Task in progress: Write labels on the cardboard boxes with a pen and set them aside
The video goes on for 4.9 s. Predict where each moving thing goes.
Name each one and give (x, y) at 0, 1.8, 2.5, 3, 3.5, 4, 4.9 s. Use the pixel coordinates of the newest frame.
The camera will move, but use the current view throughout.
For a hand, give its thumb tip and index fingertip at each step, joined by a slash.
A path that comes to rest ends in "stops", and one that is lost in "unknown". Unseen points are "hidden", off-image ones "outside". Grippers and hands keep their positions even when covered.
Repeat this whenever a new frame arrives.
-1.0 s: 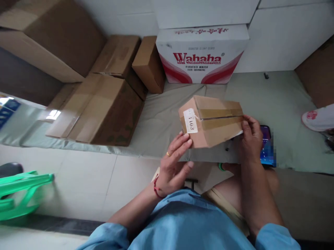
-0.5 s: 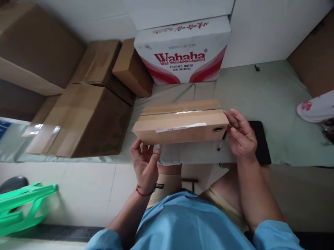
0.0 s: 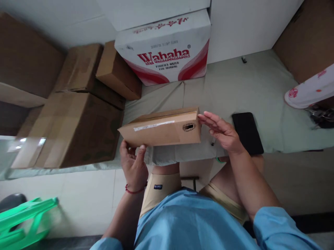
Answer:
long taped cardboard box: (162, 129) (177, 132) (169, 129) (195, 135) (189, 123) (181, 121) (184, 129)
left hand: (145, 144)/(131, 136) (136, 140)/(136, 140) (123, 143)/(124, 138) (165, 179)/(140, 174) (139, 140)/(130, 127) (141, 141)/(138, 128) (152, 139)/(152, 150)
right hand: (209, 132)/(204, 114) (218, 124)/(203, 120) (211, 130)/(201, 109) unknown

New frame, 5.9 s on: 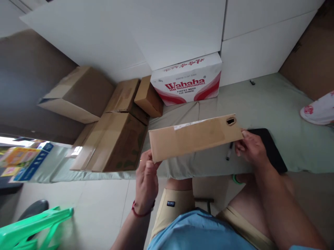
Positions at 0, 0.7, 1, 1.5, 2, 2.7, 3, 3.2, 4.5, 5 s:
long taped cardboard box: (194, 138) (185, 149) stops
black and clear pen: (230, 149) (230, 149) (230, 149) (235, 150) (233, 125) (236, 126) (233, 131) (228, 133) (233, 128) (227, 132)
right hand: (242, 133)/(234, 139) (238, 139)/(233, 137) (239, 144)/(230, 140) (239, 151)/(237, 151) (233, 121)/(231, 124) (220, 130)/(220, 132) (218, 132)/(218, 136) (215, 133)/(215, 136) (221, 130)/(222, 134) (213, 134)/(215, 138)

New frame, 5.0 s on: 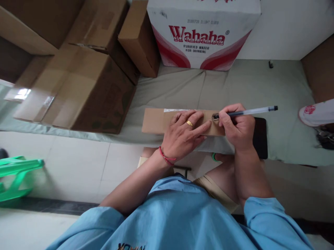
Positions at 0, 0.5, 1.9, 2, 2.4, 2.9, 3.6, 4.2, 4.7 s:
black and clear pen: (247, 112) (243, 111) (246, 109) (248, 109) (246, 109) (250, 107) (232, 119) (226, 125) (226, 125)
right hand: (221, 112)/(220, 117) (220, 111)/(219, 118) (223, 112)/(222, 120) (224, 111)/(222, 119) (223, 111)/(222, 120) (228, 109)/(226, 117) (227, 118)/(234, 125) (243, 142)/(264, 141) (245, 142)/(258, 141)

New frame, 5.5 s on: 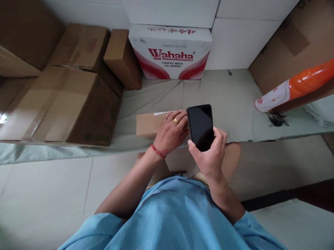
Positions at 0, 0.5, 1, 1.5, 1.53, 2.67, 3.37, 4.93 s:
long taped cardboard box: (170, 123) (170, 123) (170, 123) (170, 123) (170, 123) (257, 79) stops
black smartphone: (201, 127) (202, 136) (235, 130) (233, 124) stops
flat brown printed cardboard box: (123, 59) (123, 59) (123, 59) (123, 59) (123, 59) (123, 59) (123, 59) (120, 78)
left hand: (185, 128)/(191, 117) (183, 129)/(187, 121) (184, 130)/(187, 123) (182, 130)/(188, 118) (181, 130)/(187, 115) (168, 132)/(165, 125) (165, 135)/(168, 133) (138, 92)/(133, 93)
right hand: (191, 140)/(211, 128) (191, 141)/(211, 129) (225, 133)/(239, 131) (230, 131)/(235, 128) (232, 133)/(234, 130) (255, 102)/(274, 90) (223, 121)/(244, 108) (219, 158)/(216, 156)

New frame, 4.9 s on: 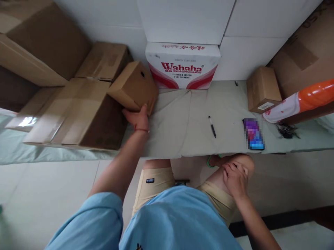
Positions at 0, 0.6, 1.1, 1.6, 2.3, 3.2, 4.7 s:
flat brown printed cardboard box: (134, 88) (180, 144) (179, 142) (179, 142) (182, 141) (191, 152) (177, 136)
left hand: (149, 100)/(144, 101) (163, 145)/(165, 146) (173, 148)/(173, 144) (186, 141)/(188, 136) (154, 151)/(161, 151) (159, 172)/(155, 153) (154, 147)/(161, 147)
right hand: (225, 169)/(222, 166) (225, 163)/(230, 166) (231, 166)/(236, 170) (231, 165)/(237, 168) (220, 159)/(218, 156) (221, 178)/(220, 150) (200, 180)/(197, 166)

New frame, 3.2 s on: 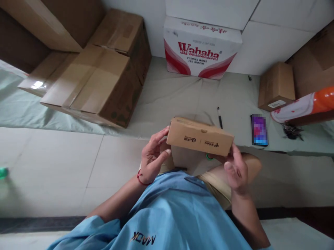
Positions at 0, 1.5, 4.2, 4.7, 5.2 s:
flat brown printed cardboard box: (200, 137) (188, 120) (192, 125) (214, 153) (205, 143)
left hand: (169, 149)/(167, 131) (164, 127)/(169, 130) (180, 149)/(171, 126) (187, 170)/(189, 173) unknown
right hand: (227, 162)/(227, 139) (208, 162)/(210, 147) (214, 136)/(213, 125) unknown

